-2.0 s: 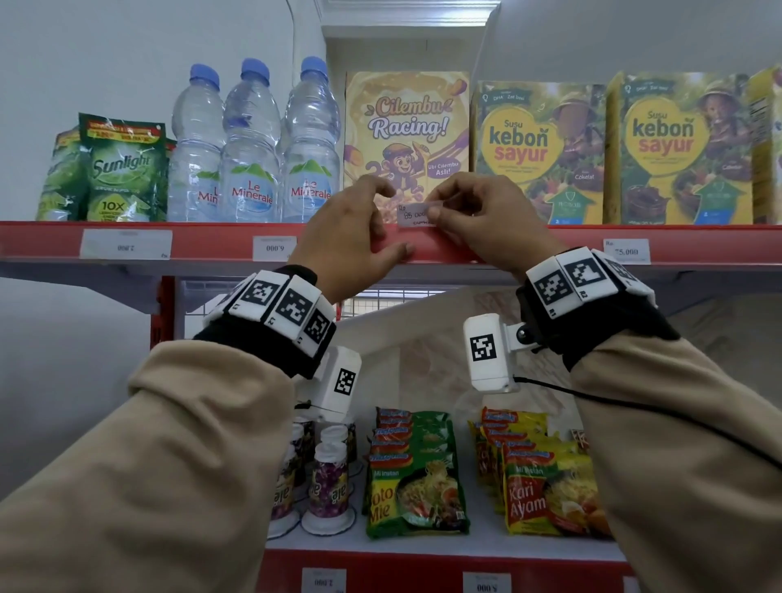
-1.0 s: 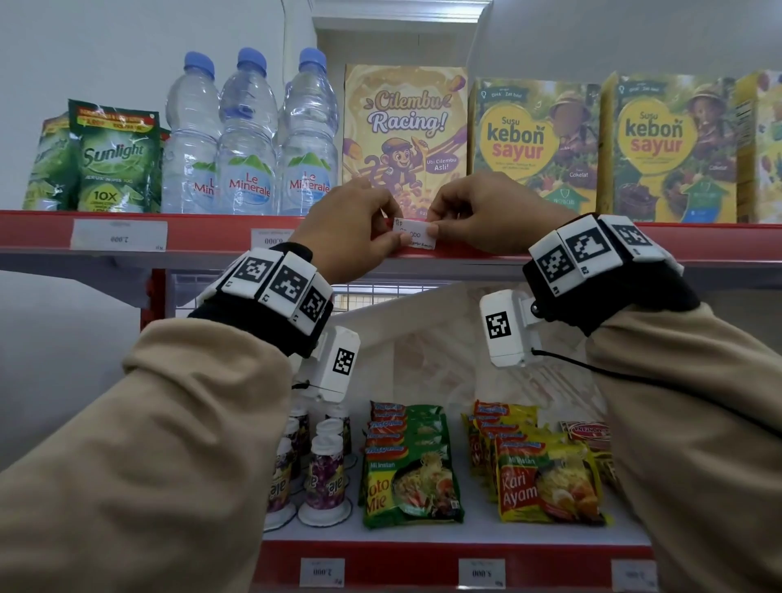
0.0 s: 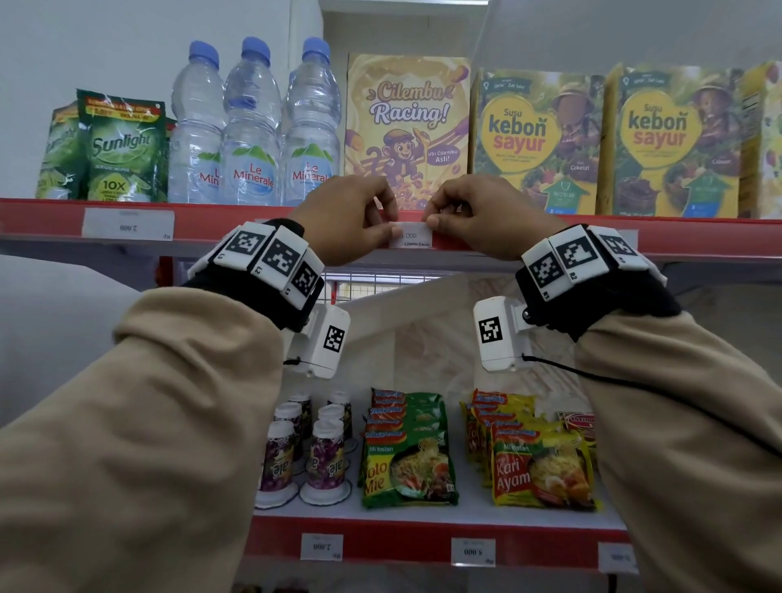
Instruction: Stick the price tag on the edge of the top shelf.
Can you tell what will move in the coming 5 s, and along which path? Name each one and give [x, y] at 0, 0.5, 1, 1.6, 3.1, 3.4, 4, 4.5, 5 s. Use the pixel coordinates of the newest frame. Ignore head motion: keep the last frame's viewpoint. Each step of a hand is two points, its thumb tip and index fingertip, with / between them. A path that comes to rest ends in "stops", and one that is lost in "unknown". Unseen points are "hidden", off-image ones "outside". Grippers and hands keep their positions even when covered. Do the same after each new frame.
small white 6.000 price tag: [275, 231] [275, 231] [275, 231] [275, 231] [269, 171] [240, 181] [265, 182] [238, 204] [245, 218]
left hand: [399, 230]/[390, 218] [391, 236]/[383, 214] [375, 239]/[373, 206] [242, 242]/[245, 205] [246, 235]/[231, 214] [222, 191]/[227, 204] [235, 229]/[228, 204] [220, 217]/[220, 186] [223, 207]/[226, 205]
right hand: [429, 217]/[426, 219] [430, 220]/[428, 214] [385, 236]/[391, 208] [284, 234]/[310, 213] [264, 167]/[269, 151] [242, 184]/[249, 175] [278, 172]/[266, 167] [252, 191]/[243, 189] [253, 215]/[258, 212]

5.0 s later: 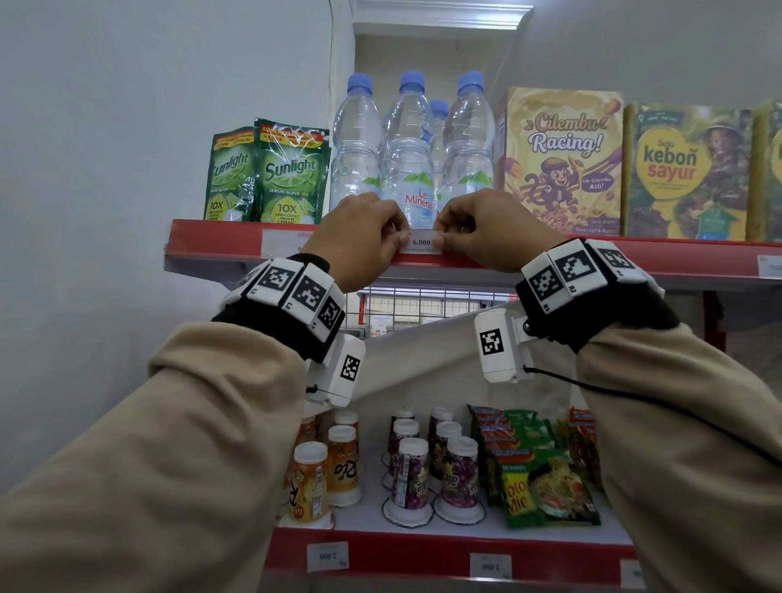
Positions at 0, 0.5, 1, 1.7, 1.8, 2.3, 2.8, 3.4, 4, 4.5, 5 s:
wide white 2.000 price tag: [286, 243] [286, 243] [286, 243] [286, 243] [286, 243] [286, 247] [311, 182] [317, 217] [297, 193] [261, 218] [270, 243]
left hand: [408, 232]/[402, 229] [407, 232]/[399, 234] [401, 231]/[395, 228] [291, 250]/[292, 223] [288, 250]/[285, 221] [290, 251]/[282, 224] [295, 250]/[276, 189] [292, 228]/[286, 233] [249, 249]/[245, 222] [245, 233]/[244, 203] [249, 227]/[247, 217]
right hand: [433, 239]/[436, 237] [436, 240]/[436, 239] [444, 238]/[434, 233] [318, 250]/[338, 227] [312, 249]/[336, 226] [315, 247]/[310, 227] [339, 182]/[337, 173] [327, 194]/[337, 176] [323, 175]/[315, 169] [279, 195]/[273, 189] [297, 231]/[304, 227]

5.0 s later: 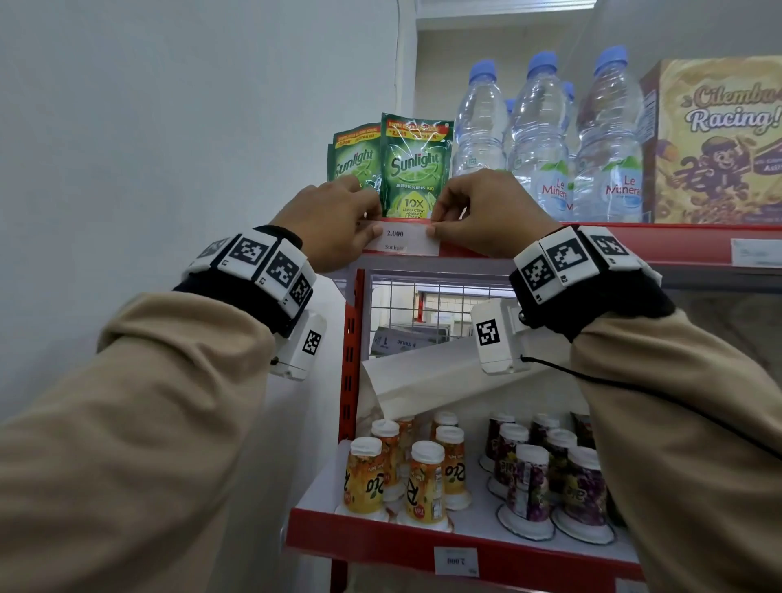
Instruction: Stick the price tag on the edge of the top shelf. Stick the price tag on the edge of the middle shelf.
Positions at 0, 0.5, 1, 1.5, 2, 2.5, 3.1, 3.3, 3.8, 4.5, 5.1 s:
small white 2.000 price tag: [456, 561] [456, 561] [456, 561] [456, 561] [456, 561] [456, 561] [456, 561] [456, 561] [450, 564] [447, 565] [462, 523]
left hand: [382, 223]/[375, 213] [379, 225]/[374, 218] [378, 226]/[375, 216] [376, 247]/[370, 216] [379, 421]/[372, 390] [344, 543]/[305, 501] [329, 584]/[318, 532] [361, 578]/[357, 536] [422, 560]/[427, 551] [421, 561]/[424, 556] [425, 537]/[427, 533]
right hand: [429, 226]/[436, 222] [432, 232]/[438, 224] [433, 234]/[441, 220] [459, 248]/[455, 242] [455, 458]/[458, 451] [438, 568]/[440, 540] [424, 587]/[412, 533] [441, 588]/[437, 540] [471, 573]/[464, 550] [457, 567]/[459, 553] [466, 534]/[474, 521]

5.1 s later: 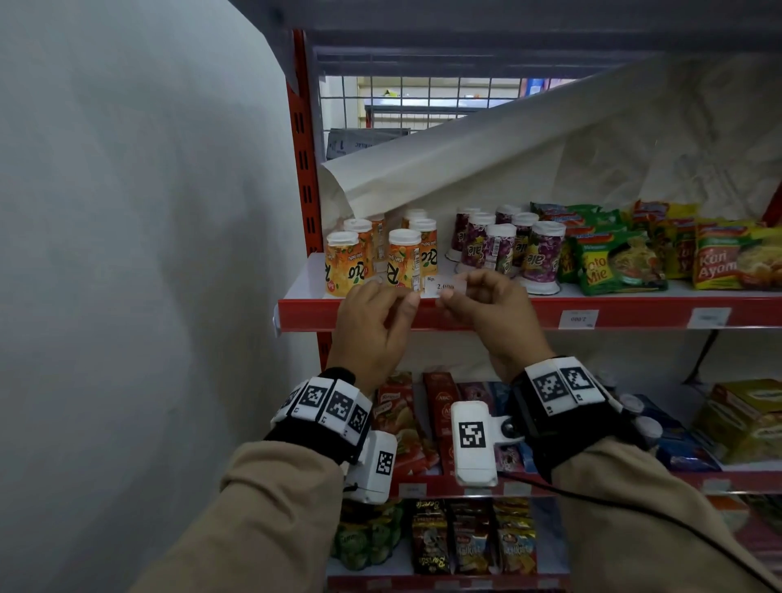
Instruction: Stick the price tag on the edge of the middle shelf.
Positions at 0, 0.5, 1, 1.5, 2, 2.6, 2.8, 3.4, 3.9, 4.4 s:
small white 2.000 price tag: [442, 286] [426, 304] [382, 293] [383, 320] stops
left hand: [411, 298]/[411, 299] [413, 310]/[407, 302] [367, 322]/[360, 286] [371, 317]/[368, 308] [368, 317]/[367, 310] [368, 317]/[363, 303] [382, 314]/[374, 301] [531, 327]/[523, 299] [547, 321]/[542, 309] [545, 322]/[543, 314]
right hand: [447, 292]/[453, 281] [439, 298]/[437, 297] [403, 290]/[397, 288] [398, 316]/[396, 309] [397, 316]/[397, 313] [420, 319]/[416, 306] [459, 323]/[456, 306] [582, 323]/[581, 305] [579, 319]/[578, 310] [577, 313]/[577, 309]

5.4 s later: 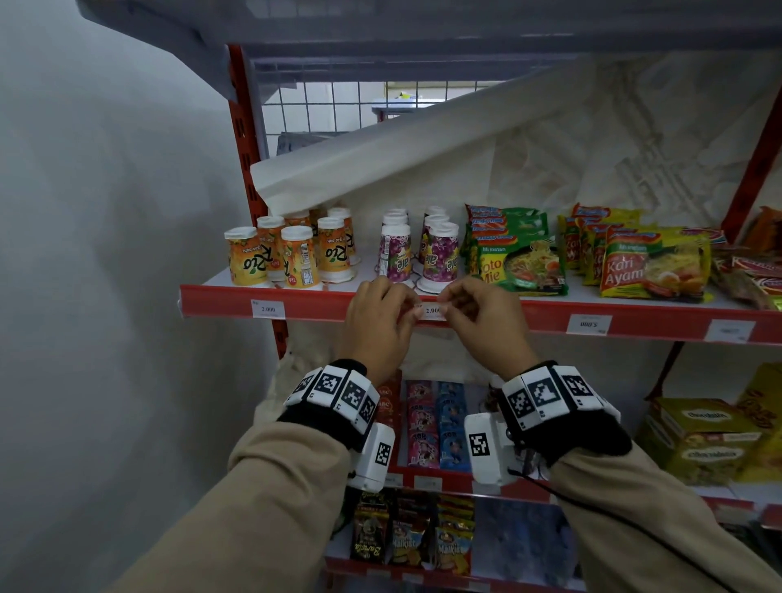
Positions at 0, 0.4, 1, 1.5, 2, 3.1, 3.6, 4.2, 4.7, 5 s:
small white 2.000 price tag: [433, 311] [430, 290] [424, 314] [420, 317] [420, 318] hidden [411, 316] stops
small white 5.000 price tag: [589, 324] [589, 324] [589, 324] [589, 324] [589, 324] [589, 324] [589, 324] [576, 327] [591, 297] [590, 299]
left hand: [420, 306]/[412, 304] [410, 317]/[406, 305] [411, 309]/[402, 305] [410, 308]/[403, 306] [408, 307]/[401, 306] [447, 315]/[432, 300] [555, 341]/[558, 303] [563, 329]/[558, 314] [569, 310]/[556, 311] [585, 305]/[558, 307]
right hand: [443, 304]/[441, 301] [451, 287]/[444, 286] [434, 312]/[435, 306] [433, 315]/[435, 312] [434, 316]/[432, 311] [528, 326]/[531, 309] [601, 328]/[601, 312] [602, 322]/[592, 316] [604, 294]/[606, 292] [598, 301]/[613, 292]

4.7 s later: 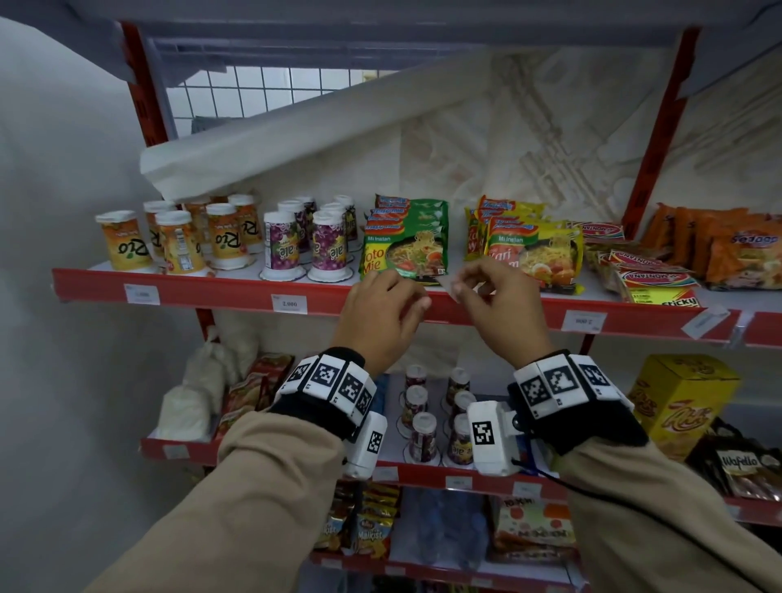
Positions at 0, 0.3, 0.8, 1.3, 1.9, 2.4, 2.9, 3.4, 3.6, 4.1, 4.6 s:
small white 5.000 price tag: [450, 286] [446, 287] [437, 279] [404, 294] [407, 310] [406, 313] stops
left hand: [424, 298]/[418, 299] [433, 293]/[418, 296] [416, 304]/[410, 288] [392, 296]/[392, 274] [393, 301]/[382, 301] [392, 301]/[383, 301] [388, 299]/[382, 295] [387, 301]/[377, 295] [384, 300]/[375, 295] [516, 330]/[521, 299] [544, 320]/[546, 312]
right hand: [457, 283]/[457, 281] [449, 290]/[460, 281] [454, 271]/[448, 270] [419, 286]/[416, 286] [417, 308]/[421, 296] [417, 308]/[422, 303] [416, 307]/[420, 302] [433, 315]/[432, 299] [448, 319]/[457, 301] [565, 330]/[582, 311] [585, 328]/[587, 312]

